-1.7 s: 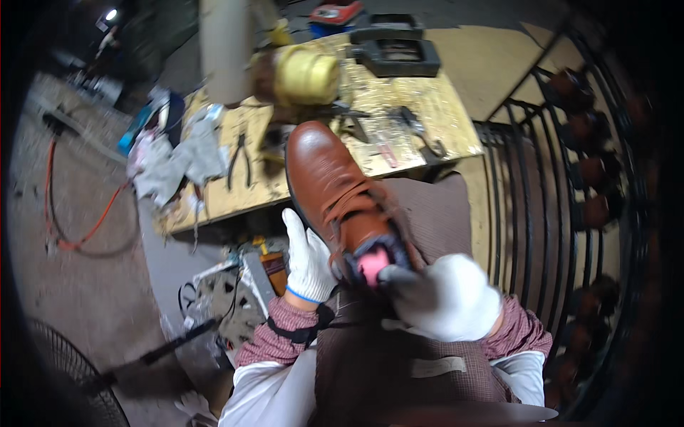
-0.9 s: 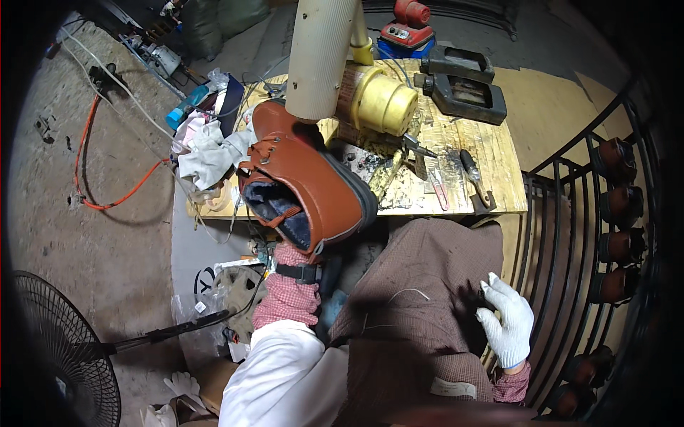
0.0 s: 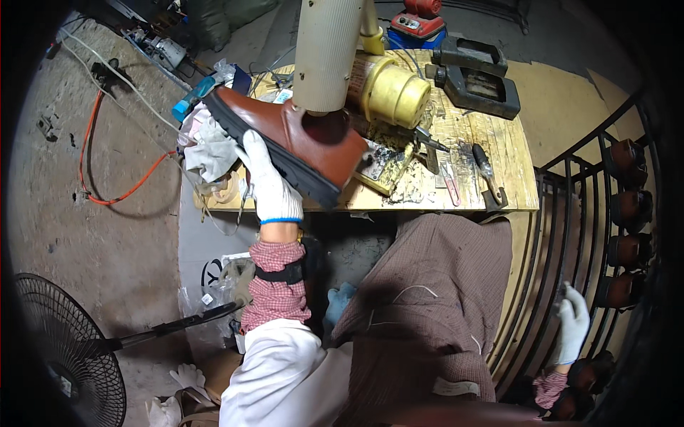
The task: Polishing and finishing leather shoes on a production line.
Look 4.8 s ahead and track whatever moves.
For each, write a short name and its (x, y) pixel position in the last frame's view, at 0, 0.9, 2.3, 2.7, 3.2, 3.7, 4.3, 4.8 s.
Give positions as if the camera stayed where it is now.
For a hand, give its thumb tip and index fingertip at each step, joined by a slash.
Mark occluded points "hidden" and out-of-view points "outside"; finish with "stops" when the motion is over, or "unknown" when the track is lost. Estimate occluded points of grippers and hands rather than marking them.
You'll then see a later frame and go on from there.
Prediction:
brown leather boot: (294, 144) (311, 167) (319, 236) (371, 226) (557, 322) (622, 330) (607, 333) (607, 333)
brown leather boot: (621, 290) (621, 290) (621, 290) (621, 290) (621, 290) (621, 290) (458, 267) (317, 191)
left hand: (243, 139)/(246, 132) (255, 169)/(270, 160) (296, 231)/(333, 215) (332, 218)/(353, 206) (447, 213)/(461, 215) (400, 200)/(416, 206) (379, 229)/(414, 229) (294, 173)/(308, 166)
right hand: (565, 304)/(567, 290) (393, 271)/(395, 265) (473, 310)/(478, 296) (440, 326)/(434, 299) (517, 375)/(541, 366) (612, 321)/(628, 318) (469, 343)/(481, 322) (470, 304)/(483, 271)

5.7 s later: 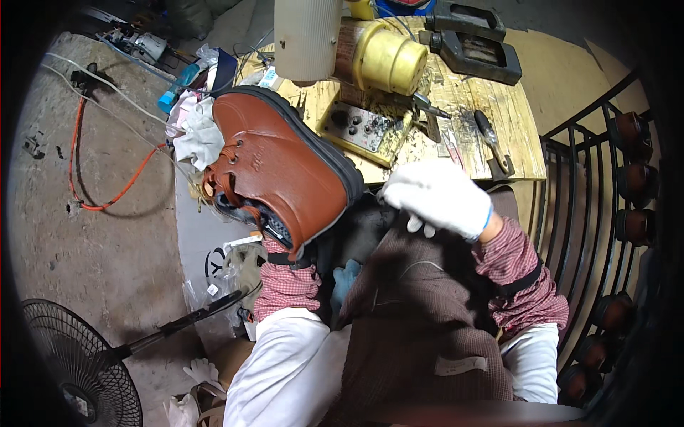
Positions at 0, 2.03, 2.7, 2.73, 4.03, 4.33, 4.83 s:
brown leather boot: (283, 171) (281, 173) (326, 177) (327, 174) (343, 201) (347, 198) (342, 167)
left hand: (279, 154)/(274, 146) (272, 192)/(282, 175) (307, 220)/(317, 199) (306, 214)/(316, 193) (306, 211)/(326, 193) (305, 206)/(328, 190) (287, 163)/(319, 146)
right hand: (390, 191)/(392, 203) (371, 199)/(353, 171) (498, 274)/(497, 263) (497, 275)/(496, 264) (472, 267)/(468, 251) (464, 244)/(466, 213) (466, 261)/(466, 238)

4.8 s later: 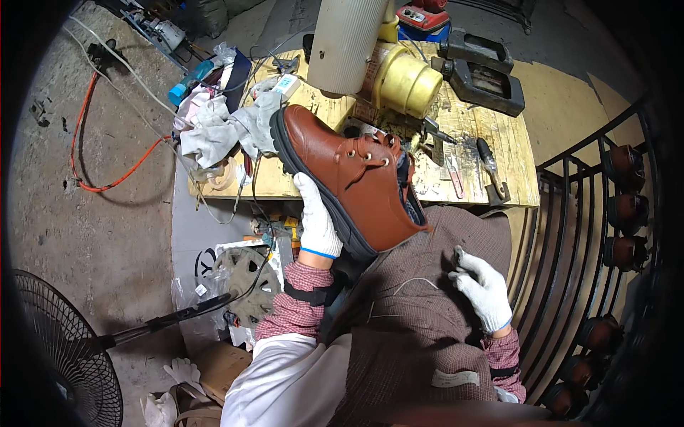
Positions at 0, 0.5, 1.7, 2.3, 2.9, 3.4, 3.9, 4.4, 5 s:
brown leather boot: (347, 181) (310, 137) (335, 176) (377, 289) (388, 301) (385, 293) (359, 218) (390, 258) (415, 262)
small polish brush: (489, 165) (489, 165) (489, 165) (445, 244) (423, 278) (423, 273) (480, 171) (468, 139) (468, 139)
left hand: (296, 172)/(326, 159) (271, 123)/(266, 124) (291, 157)/(302, 149) (365, 252)/(380, 258) (391, 254)/(419, 257) (373, 248)/(401, 258) (307, 196)/(348, 193) (352, 248)/(366, 241) (411, 246)/(396, 223)
right hand: (458, 280)/(459, 257) (478, 280)/(480, 262) (491, 191)/(501, 169) (457, 253)/(456, 230) (444, 286)/(444, 271) (442, 280)/(444, 273) (488, 186)/(488, 182) (487, 216)/(487, 171) (439, 245)/(446, 242)

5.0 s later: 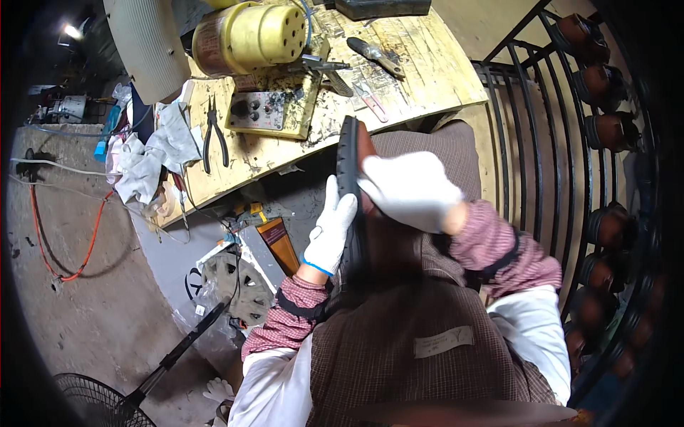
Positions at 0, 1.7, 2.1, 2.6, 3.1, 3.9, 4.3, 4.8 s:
brown leather boot: (363, 208) (373, 203) (376, 203) (374, 191) (378, 187) (374, 183) stops
small polish brush: (375, 57) (375, 57) (375, 57) (373, 18) outside (399, 185) (399, 153) (395, 177)
small dark square pad: hidden (380, 219) (399, 169) (419, 114) (432, 71) stops
left hand: (347, 195)/(330, 175) (355, 200)/(339, 180) (338, 206)/(340, 193) (341, 204)/(326, 175) (347, 201)/(331, 177) (374, 202)/(332, 171) stops
right hand: (367, 186)/(377, 179) (372, 225)/(386, 227) (419, 68)/(410, 49) (383, 32)/(383, 11) outside (411, 206)/(417, 198) (408, 176)/(416, 173) (406, 205)/(413, 200)

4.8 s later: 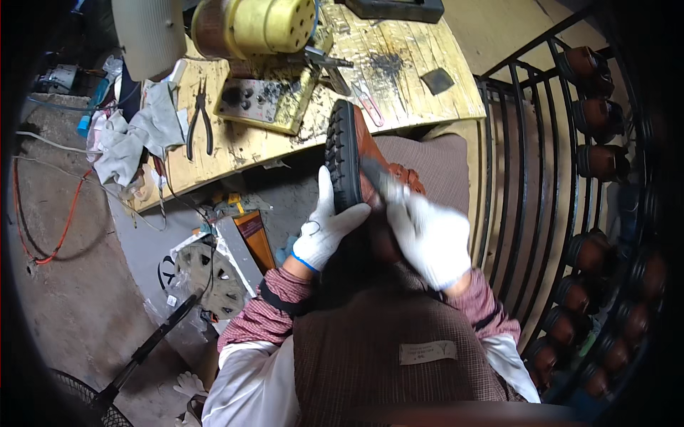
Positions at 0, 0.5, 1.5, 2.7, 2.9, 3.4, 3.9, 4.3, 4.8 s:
brown leather boot: (363, 181) (293, 168) (270, 161) (347, 211) (348, 197) (524, 223) (595, 210) hidden hidden
brown leather boot: (603, 161) (603, 161) (603, 161) (603, 161) (603, 161) (603, 161) (603, 161) (608, 162) (272, 186)
small polish brush: (386, 184) (386, 68) (394, 70) stops
left hand: (366, 210)/(326, 167) (266, 200)/(262, 160) (215, 177)/(247, 150) (301, 222)/(320, 200) (301, 205)/(330, 184) (367, 145)/(371, 131) (310, 162)/(323, 152) (331, 189)/(346, 161) (247, 203)/(267, 185)
right hand: (395, 214)/(402, 209) (414, 99)/(425, 61) (411, 268)/(428, 212) (503, 129)/(515, 94) (426, 260)/(438, 213) (477, 294)/(513, 274) (602, 203)/(616, 200) (578, 147)/(581, 159) (378, 307)/(353, 273)

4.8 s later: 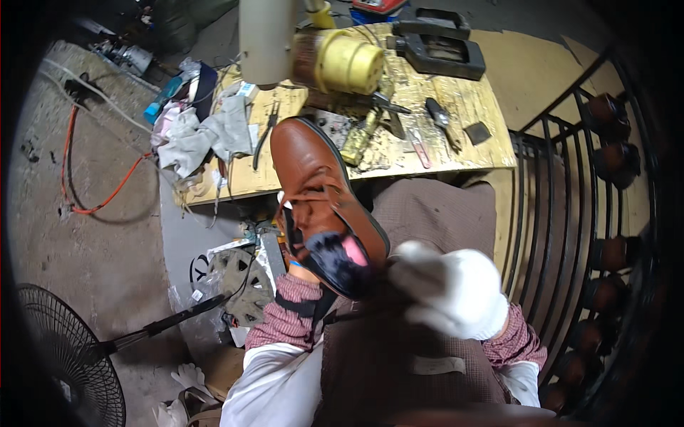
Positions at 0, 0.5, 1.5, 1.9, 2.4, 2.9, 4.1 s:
brown leather boot: (326, 208) (299, 159) (269, 123) (249, 97) (283, 148) (406, 206) (625, 209)
left hand: (301, 219)/(323, 206) (275, 177)/(290, 159) (231, 122)/(220, 126) (215, 90)/(212, 98) (250, 156)/(263, 148) (338, 189)/(374, 178) (427, 167)/(437, 181)
right hand: (411, 309)/(397, 273) (443, 279)/(451, 250) (456, 268)/(462, 243) (448, 261)/(452, 236) (323, 200)/(307, 171) (437, 309)/(442, 255) (607, 144)/(617, 145)

